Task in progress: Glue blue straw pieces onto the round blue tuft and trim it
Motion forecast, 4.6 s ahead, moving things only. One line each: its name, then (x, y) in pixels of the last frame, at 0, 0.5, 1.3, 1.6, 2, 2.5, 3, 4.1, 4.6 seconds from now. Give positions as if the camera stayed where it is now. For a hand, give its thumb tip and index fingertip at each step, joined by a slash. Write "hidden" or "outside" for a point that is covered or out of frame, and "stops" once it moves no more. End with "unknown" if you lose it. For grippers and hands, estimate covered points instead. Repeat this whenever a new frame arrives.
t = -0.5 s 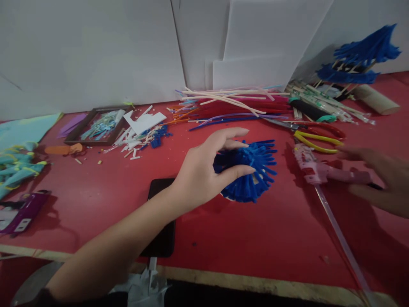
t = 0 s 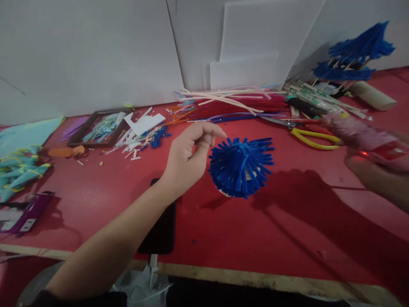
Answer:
pink hot glue gun: (374, 145) (359, 158) hidden hidden hidden (318, 204) hidden (327, 224) (354, 233)
left hand: (213, 133)/(224, 140) (242, 168)/(245, 135) (237, 163)/(250, 128) (236, 162)/(249, 129) (237, 162)/(249, 130) (237, 163)/(249, 131) (236, 162)/(250, 130) (240, 162)/(248, 133) (233, 154)/(240, 138)

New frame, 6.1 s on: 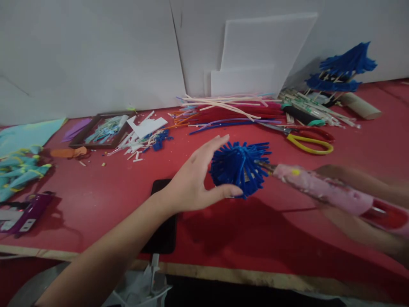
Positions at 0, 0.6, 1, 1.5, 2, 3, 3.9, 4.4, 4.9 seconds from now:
pink hot glue gun: (342, 194) (334, 216) (329, 207) (322, 206) (329, 219) (320, 177) (322, 167) stops
short blue pipe cleaner piece: hidden hidden hidden hidden hidden hidden (260, 143) (266, 130) (329, 137)
left hand: (239, 194)/(232, 140) (242, 190)/(243, 147) (253, 196)/(241, 147) (253, 198)/(241, 148) (240, 192)/(241, 148) (176, 136)/(184, 144) (228, 93)/(234, 97) (259, 127)/(258, 134) (274, 141)/(273, 150)
right hand: (315, 197)/(305, 190) (323, 206)/(314, 207) (316, 199)/(316, 201) (319, 201)/(321, 207) (323, 210)/(325, 216) (329, 175)/(311, 169) (268, 140)/(268, 147) (274, 127)/(272, 139) (278, 146)/(284, 139)

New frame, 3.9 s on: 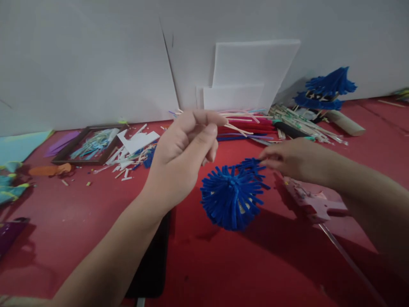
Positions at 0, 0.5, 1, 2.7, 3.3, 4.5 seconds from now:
round blue tuft: (231, 198) (231, 198) (231, 198) (238, 203) stops
short blue pipe cleaner piece: (256, 161) (261, 163) (330, 187) hidden (250, 209) (248, 209)
left hand: (220, 124)/(227, 129) (253, 160)/(254, 167) (271, 181)/(270, 192) (227, 188)/(229, 169) (243, 190)/(235, 171) (251, 194)/(235, 172)
right hand: (263, 160)/(264, 165) (269, 162)/(268, 172) (275, 186)/(281, 181) unknown

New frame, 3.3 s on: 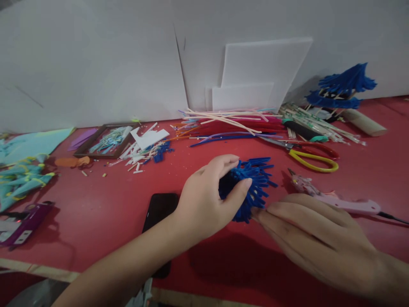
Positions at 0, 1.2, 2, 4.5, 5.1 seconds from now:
pink hot glue gun: (325, 198) (325, 198) (325, 198) hidden (326, 227)
left hand: (247, 181)/(240, 163) (256, 185)/(241, 165) (249, 184)/(240, 166) (237, 183)/(237, 151) (235, 185)/(242, 156)
right hand: (271, 212)/(260, 224) (266, 222)/(257, 211) (263, 215)/(252, 216) unknown

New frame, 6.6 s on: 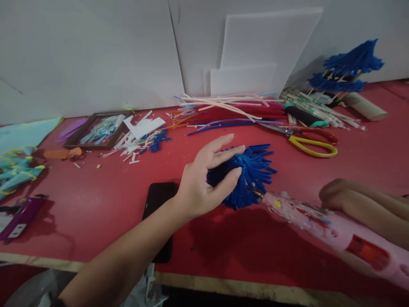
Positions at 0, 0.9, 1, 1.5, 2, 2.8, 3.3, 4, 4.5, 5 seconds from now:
pink hot glue gun: hidden hidden hidden hidden (374, 157) (333, 174) stops
short blue pipe cleaner piece: hidden hidden hidden hidden hidden (256, 149) (273, 134) (329, 145) (320, 201) (297, 201)
left hand: (236, 170)/(243, 146) (236, 170)/(244, 148) (236, 170)/(243, 148) (236, 170)/(243, 148) (234, 167)/(239, 137) (224, 162)/(226, 139) (253, 145)/(254, 135) (280, 145)/(272, 155) (256, 167)/(266, 185) (263, 164)/(258, 183)
right hand: (336, 218)/(324, 216) (337, 219)/(321, 217) (337, 219)/(322, 217) (337, 222)/(322, 222) (333, 174)/(327, 181) (266, 150)/(258, 159) (277, 132)/(265, 133) (276, 154)/(276, 138) (291, 194)/(272, 202) (314, 206)/(311, 219)

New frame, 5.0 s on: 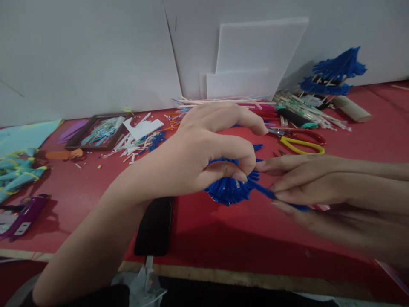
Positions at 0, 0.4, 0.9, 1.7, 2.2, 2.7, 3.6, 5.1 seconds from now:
pink hot glue gun: (321, 206) (321, 206) (321, 206) (321, 206) (321, 206) (321, 206) (321, 206) (310, 207)
short blue pipe cleaner piece: (275, 195) (269, 168) (248, 178) (245, 180) (243, 183) (243, 184) hidden hidden
left hand: (248, 164)/(243, 181) (239, 143)/(249, 135) (233, 167)/(229, 152) (242, 169)/(236, 148) (244, 170)/(236, 149) (242, 171)/(237, 148) (245, 167)/(244, 154) (234, 168)/(244, 155)
right hand: (287, 199)/(286, 211) (290, 187)/(269, 179) (269, 197)/(254, 201) (257, 200)/(250, 201) (253, 196)/(250, 201) (253, 197)/(247, 201) (326, 171)/(314, 165) (298, 196)/(294, 193)

